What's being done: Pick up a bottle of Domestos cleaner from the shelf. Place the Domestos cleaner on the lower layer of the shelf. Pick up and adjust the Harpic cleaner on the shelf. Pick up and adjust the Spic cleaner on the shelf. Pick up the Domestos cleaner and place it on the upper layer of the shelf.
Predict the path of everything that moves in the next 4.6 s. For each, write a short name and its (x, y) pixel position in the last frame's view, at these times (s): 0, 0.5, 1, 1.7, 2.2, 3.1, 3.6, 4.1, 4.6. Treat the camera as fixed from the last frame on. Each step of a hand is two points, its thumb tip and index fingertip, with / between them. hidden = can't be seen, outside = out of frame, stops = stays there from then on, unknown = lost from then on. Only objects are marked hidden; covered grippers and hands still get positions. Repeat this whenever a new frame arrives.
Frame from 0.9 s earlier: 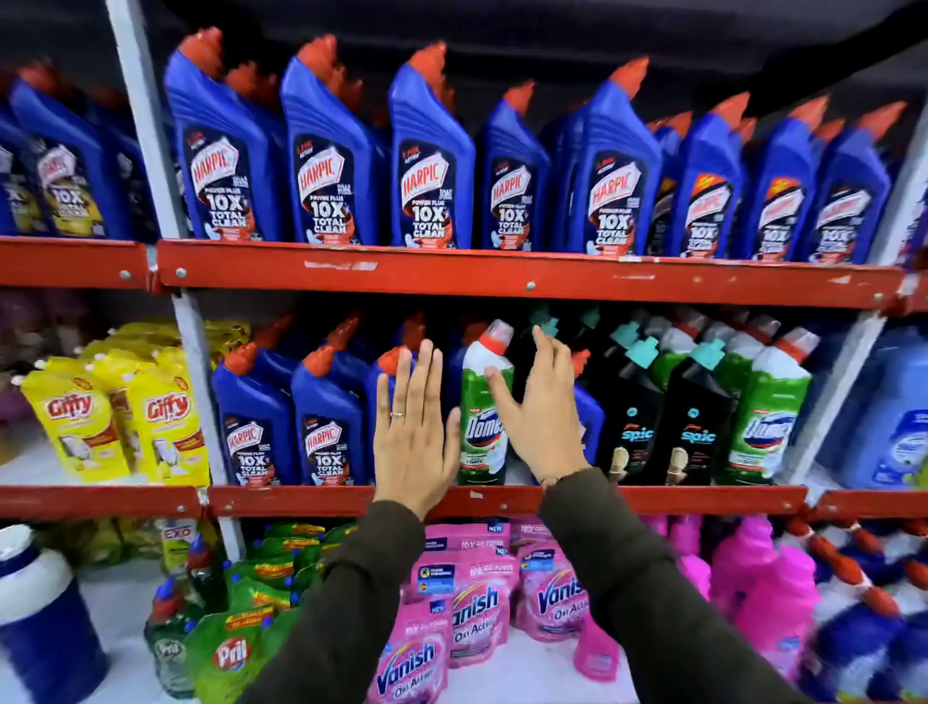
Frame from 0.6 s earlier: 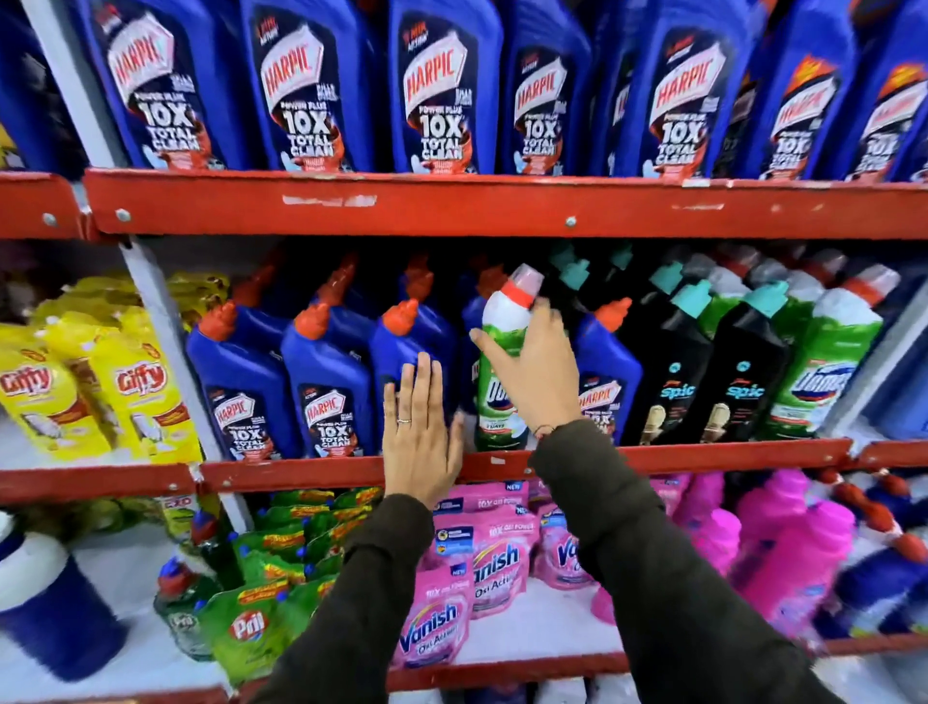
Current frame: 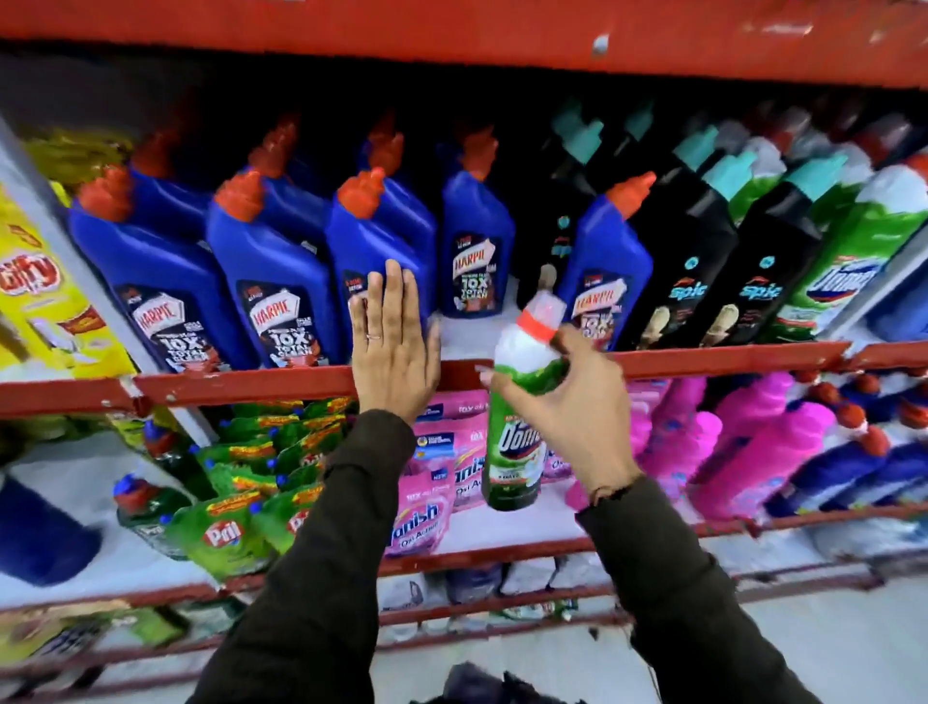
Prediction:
green and white Domex bottle: (521, 406) (504, 491) (507, 497) (507, 497) (507, 497) (507, 497) (507, 497) (507, 497) (514, 494)
small blue Harpic bottle: (602, 276) (602, 276) (602, 276) (520, 275) (480, 279) (488, 279) stops
black Spic bottle with teal cap: (763, 266) (763, 266) (763, 266) (763, 266) (763, 266) (789, 253) (608, 260) (591, 271) (591, 271)
right hand: (481, 373)/(523, 342) (479, 483)/(514, 450) (496, 436)/(546, 378) (502, 224)/(548, 228) (452, 246)/(514, 205) (804, 175)/(844, 198) (605, 164)/(643, 197) (575, 234)/(646, 193) (491, 480)/(535, 447)

